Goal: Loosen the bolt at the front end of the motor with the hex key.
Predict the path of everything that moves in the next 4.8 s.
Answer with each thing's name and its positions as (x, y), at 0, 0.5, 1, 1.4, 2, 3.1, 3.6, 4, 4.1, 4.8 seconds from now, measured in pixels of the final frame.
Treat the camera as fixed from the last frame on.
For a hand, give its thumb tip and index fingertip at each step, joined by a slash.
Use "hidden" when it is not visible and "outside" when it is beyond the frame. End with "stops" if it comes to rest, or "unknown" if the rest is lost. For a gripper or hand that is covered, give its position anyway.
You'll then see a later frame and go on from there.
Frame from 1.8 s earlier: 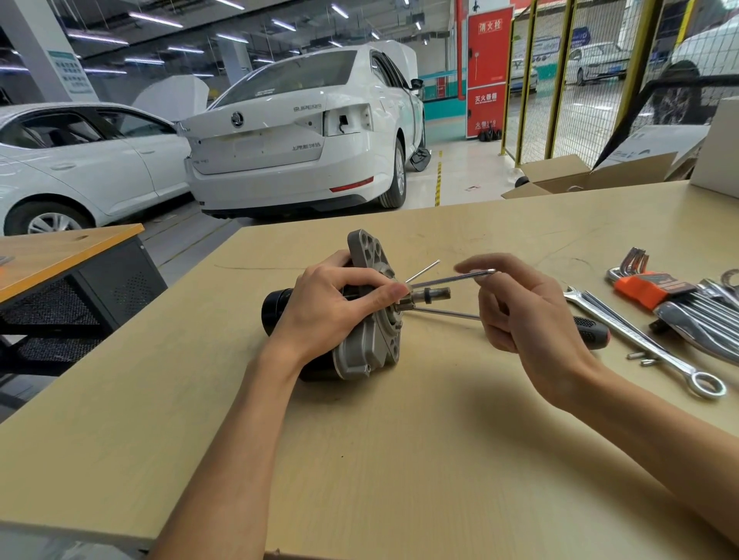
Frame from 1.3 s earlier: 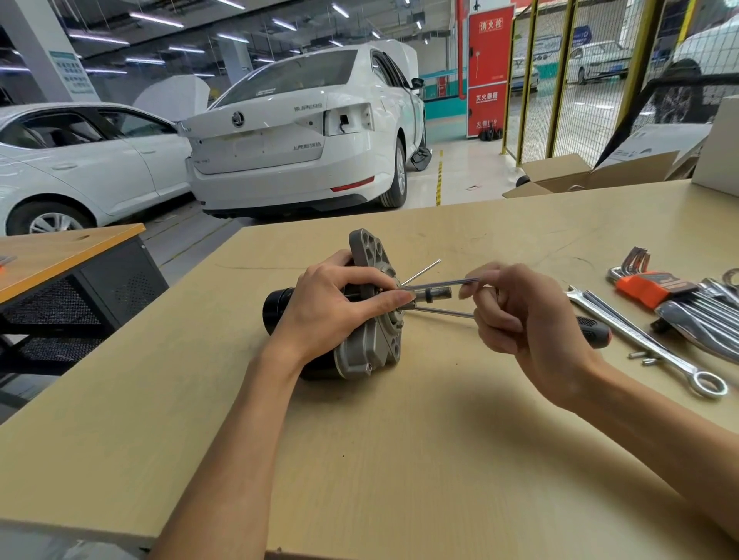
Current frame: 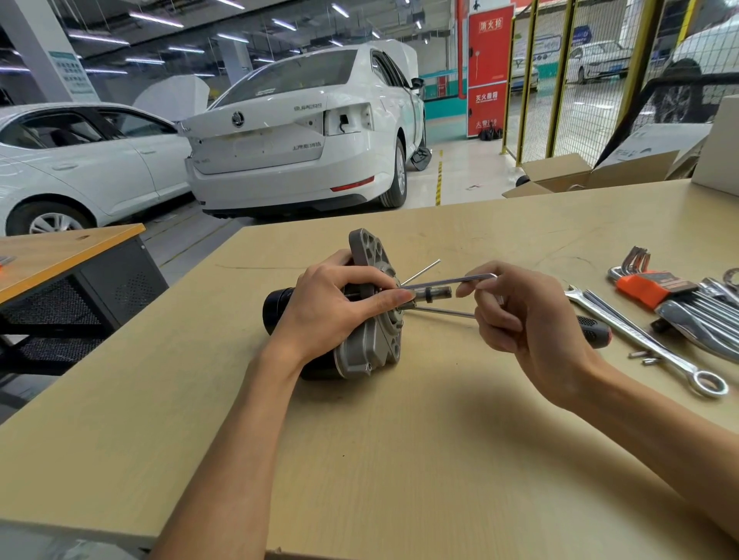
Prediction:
right hand: (484, 288)/(462, 300) (481, 268)/(460, 284) (482, 287)/(458, 301) (481, 268)/(459, 280) (476, 287)/(458, 298) (478, 278)/(455, 278) (473, 283)/(455, 298) (488, 255)/(461, 297) (486, 245)/(462, 299) (480, 266)/(459, 290)

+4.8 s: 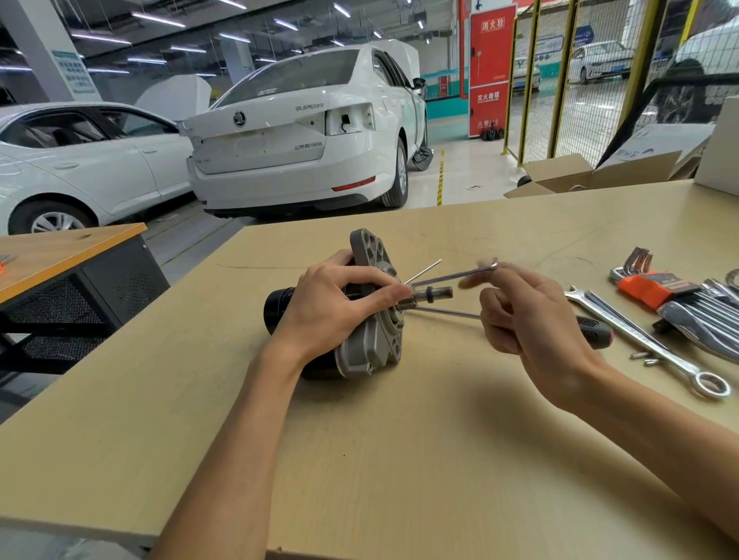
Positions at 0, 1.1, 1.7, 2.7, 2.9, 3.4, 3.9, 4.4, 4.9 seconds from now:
right hand: (482, 266)/(461, 291) (481, 252)/(467, 313) (482, 271)/(462, 289) (490, 255)/(459, 284) (482, 252)/(458, 307) (480, 283)/(453, 285) (475, 293)/(454, 301) (485, 251)/(467, 307) (468, 282)/(444, 267)

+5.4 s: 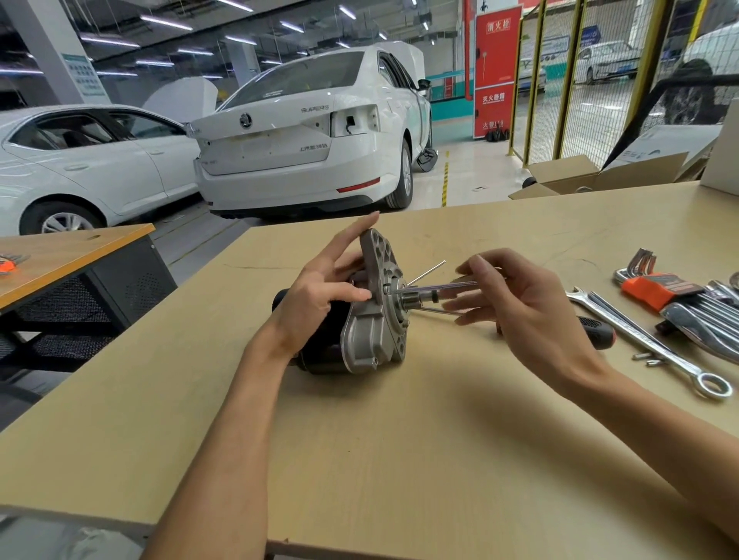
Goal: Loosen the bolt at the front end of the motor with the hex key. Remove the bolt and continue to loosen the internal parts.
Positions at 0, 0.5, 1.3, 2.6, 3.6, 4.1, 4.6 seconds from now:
black and silver starter motor: (357, 314) (362, 308) (360, 307) (360, 308) (361, 308) (351, 319) (344, 321)
long silver hex key: (446, 288) (482, 366) (492, 373) (460, 351) (522, 347) (507, 356) (487, 325)
dark steel bolt: (390, 289) (390, 289) (403, 287) (402, 276) (475, 331) hidden hidden
left hand: (362, 299)/(378, 220) (368, 287)/(377, 228) (370, 278)/(379, 227) (367, 276)/(369, 221) (382, 241)/(392, 276) (353, 212)/(368, 289) (326, 213)/(314, 288)
right hand: (475, 260)/(457, 275) (466, 280)/(443, 297) (411, 287)/(406, 291) (412, 262)/(407, 273) (460, 275)/(483, 314) (411, 297)/(444, 324) (401, 294)/(416, 296)

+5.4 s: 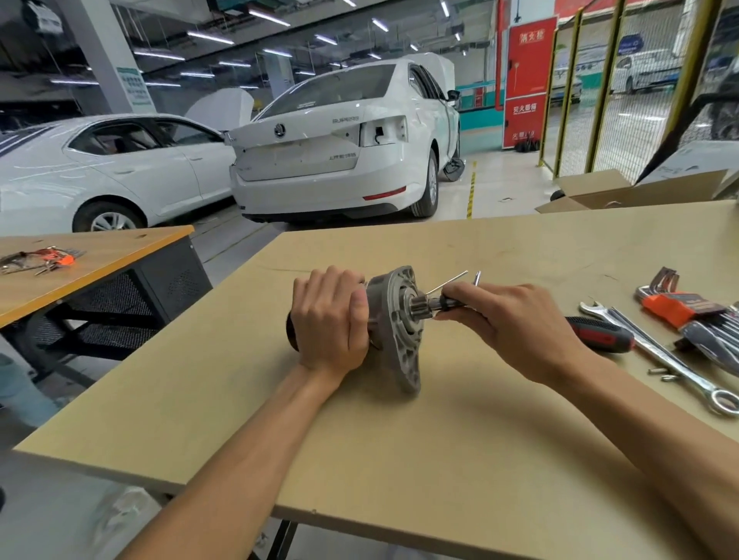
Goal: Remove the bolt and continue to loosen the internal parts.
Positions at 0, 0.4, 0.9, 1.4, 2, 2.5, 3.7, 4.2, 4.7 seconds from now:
long silver hex key: (475, 289) (467, 286) (457, 284) (451, 315) (439, 293) (433, 297) (438, 291) stops
left hand: (349, 274)/(354, 286) (362, 281)/(360, 289) (351, 273)/(354, 289) (343, 272)/(353, 287) (329, 268)/(343, 285) (344, 269)/(353, 273) (411, 292)/(402, 303) stops
right hand: (441, 307)/(448, 298) (448, 288)/(447, 287) (475, 265)/(455, 242) (468, 262)/(470, 295) (470, 264)/(452, 282) (455, 280)/(437, 293) (455, 283)/(450, 280) (463, 277)/(498, 309) (458, 273)/(462, 315)

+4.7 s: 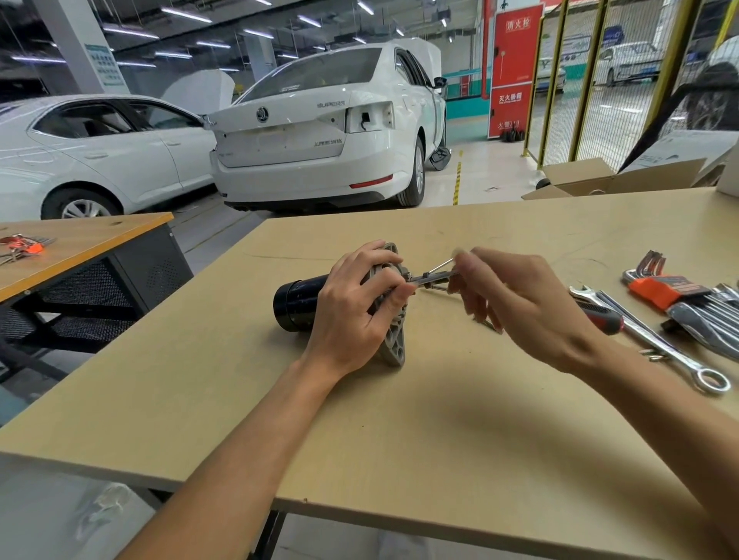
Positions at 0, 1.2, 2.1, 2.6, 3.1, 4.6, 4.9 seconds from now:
right hand: (454, 253)/(457, 298) (471, 254)/(483, 304) (470, 266)/(454, 292) (475, 277)/(445, 287) (470, 249)/(490, 305) (478, 278)/(455, 290) (481, 266)/(453, 273)

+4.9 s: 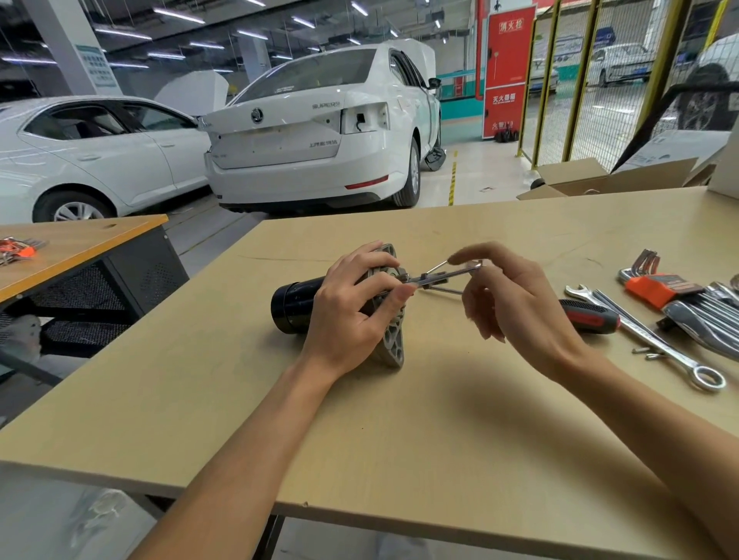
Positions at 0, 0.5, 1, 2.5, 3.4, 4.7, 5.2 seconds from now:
right hand: (479, 266)/(451, 274) (462, 257)/(479, 294) (473, 250)/(478, 303) unknown

